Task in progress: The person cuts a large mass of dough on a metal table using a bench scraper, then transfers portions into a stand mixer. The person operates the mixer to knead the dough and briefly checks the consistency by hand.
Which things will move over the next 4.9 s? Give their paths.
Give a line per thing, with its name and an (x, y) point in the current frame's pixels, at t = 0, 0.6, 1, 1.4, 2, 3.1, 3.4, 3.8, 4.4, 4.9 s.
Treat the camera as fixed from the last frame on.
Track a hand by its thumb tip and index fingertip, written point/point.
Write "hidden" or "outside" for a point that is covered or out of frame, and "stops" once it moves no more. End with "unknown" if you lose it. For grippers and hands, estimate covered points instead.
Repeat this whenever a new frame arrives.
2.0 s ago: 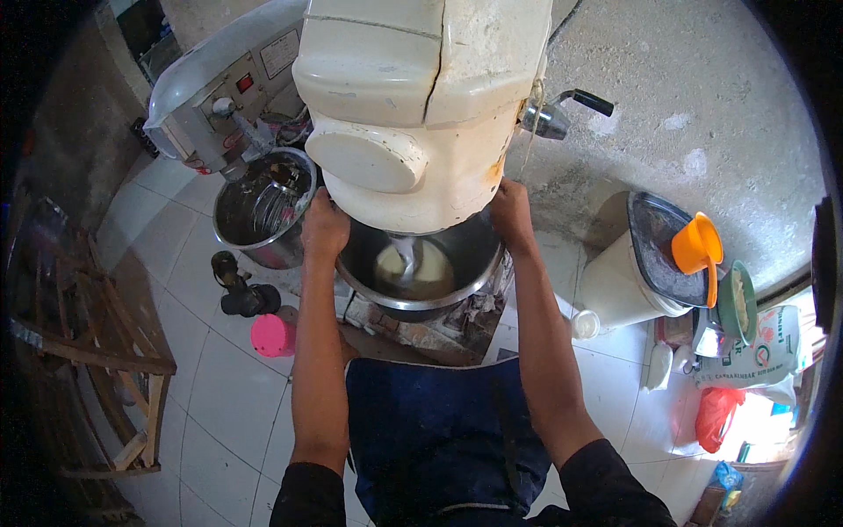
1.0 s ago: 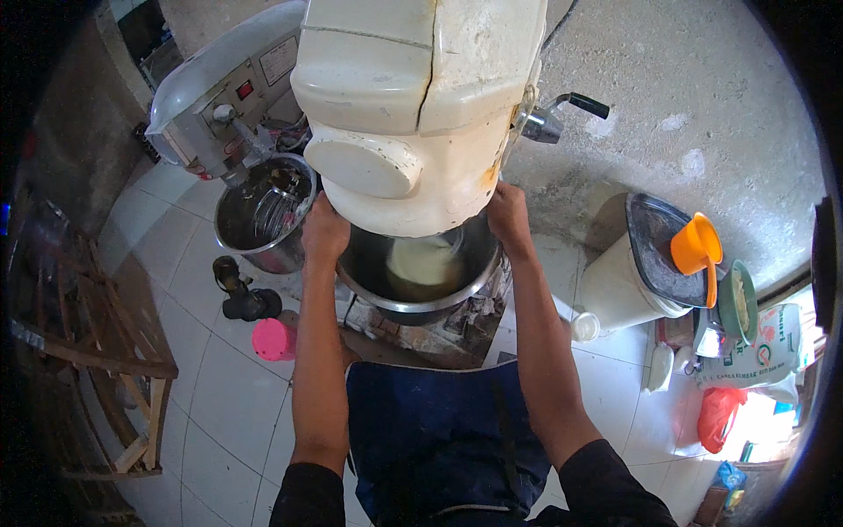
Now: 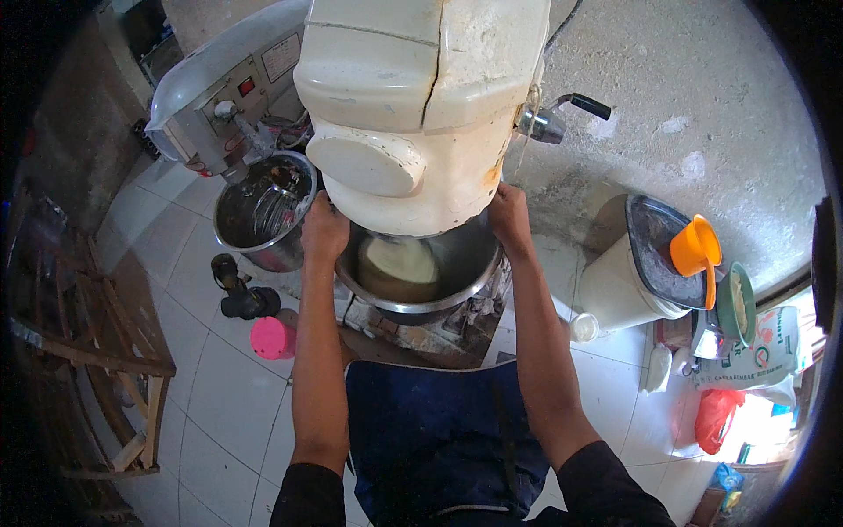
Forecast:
steel mixing bowl with dough: (419, 273) (420, 273) (419, 273) (431, 268) (435, 261) (431, 262) (433, 265) (417, 272) stops

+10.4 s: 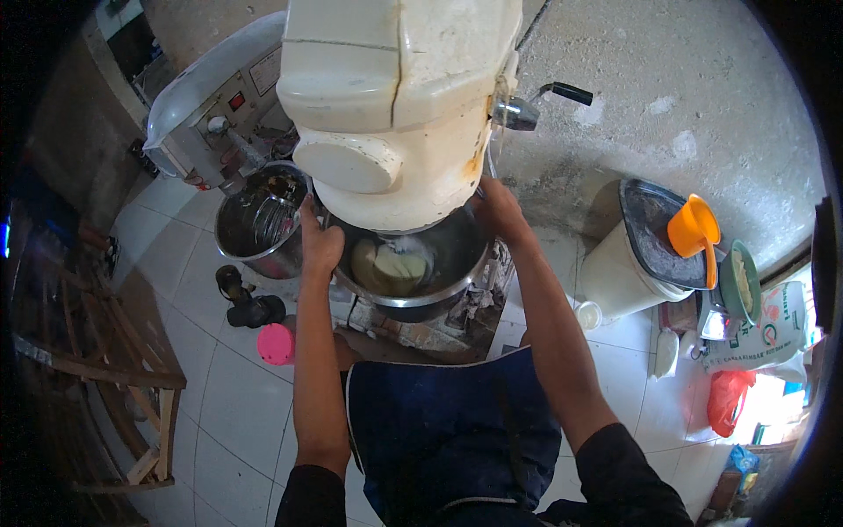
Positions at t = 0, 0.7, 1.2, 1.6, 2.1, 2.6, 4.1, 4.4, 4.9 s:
left hand: (333, 231)/(313, 199) (429, 371)/(437, 301) (432, 373)/(452, 320) (415, 372)/(411, 276) (407, 390)/(448, 307) (431, 397)/(447, 336) (448, 349)/(447, 341) (446, 349)/(449, 338) (356, 287)/(343, 271)
right hand: (474, 199)/(470, 174) (446, 320)/(447, 285) (463, 312)/(459, 300) (458, 312)/(452, 285) (474, 312)/(474, 283) (455, 335)/(462, 323) (461, 343)/(484, 276) (448, 355)/(446, 338) (499, 261)/(489, 271)

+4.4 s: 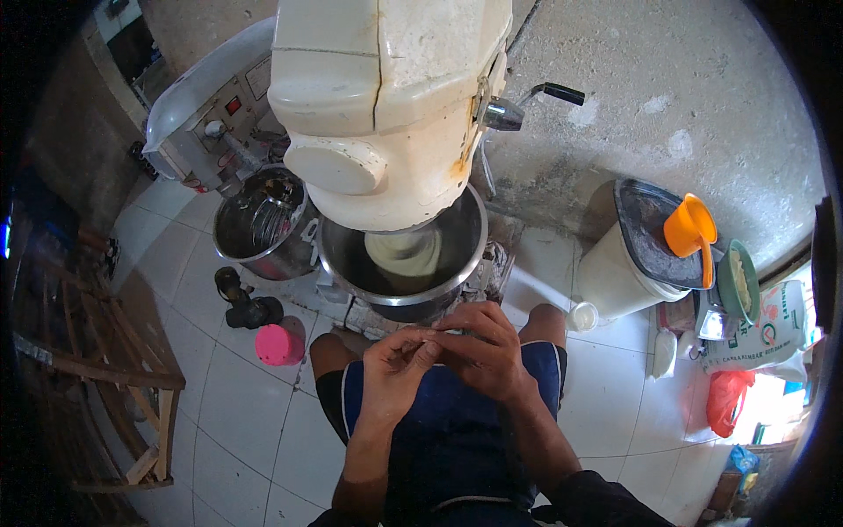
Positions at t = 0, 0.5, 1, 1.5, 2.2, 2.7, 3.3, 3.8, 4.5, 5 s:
left hand: (436, 348)/(439, 337) (348, 287)/(336, 271) (340, 262)/(314, 252) (341, 263)/(319, 257) (343, 265)/(320, 259) (344, 267)/(322, 261) (343, 268)/(321, 262) (342, 269)/(320, 263) (345, 270)/(327, 258) (346, 265)/(320, 251)
right hand: (438, 354)/(436, 337) (488, 261)/(479, 271) (463, 237)/(467, 227) (466, 237)/(474, 210) (464, 239)/(473, 206) (463, 241)/(482, 189) (461, 245)/(487, 184) (464, 241)/(487, 182) (459, 252)/(496, 190) (474, 229)/(504, 188)

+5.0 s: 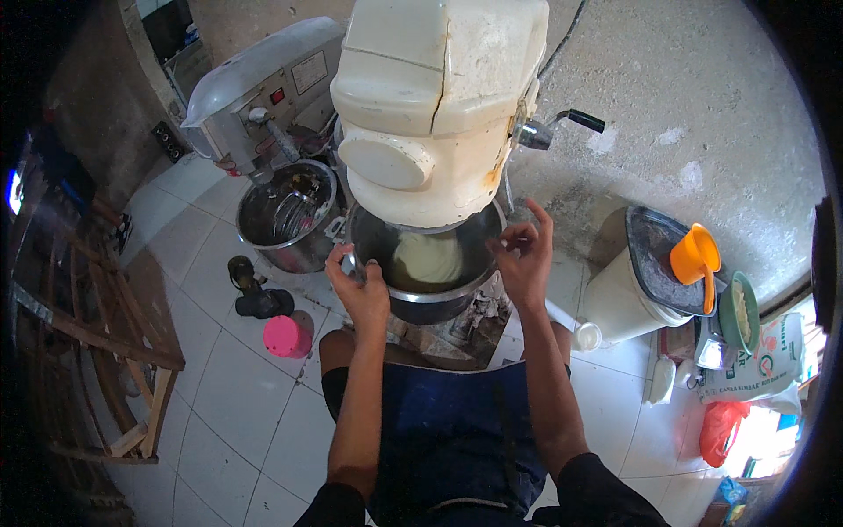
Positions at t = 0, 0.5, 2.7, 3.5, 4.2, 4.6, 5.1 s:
steel mixing bowl with dough: (425, 262) (424, 267) (414, 248) (425, 267) stops
left hand: (371, 261)/(348, 245) (364, 203)/(348, 190) (331, 211)/(307, 188) (353, 215)/(343, 200) (356, 226)/(343, 205) (356, 224)/(338, 199) (357, 224)/(342, 197)
right hand: (495, 239)/(526, 203) (490, 195)/(494, 196) unknown

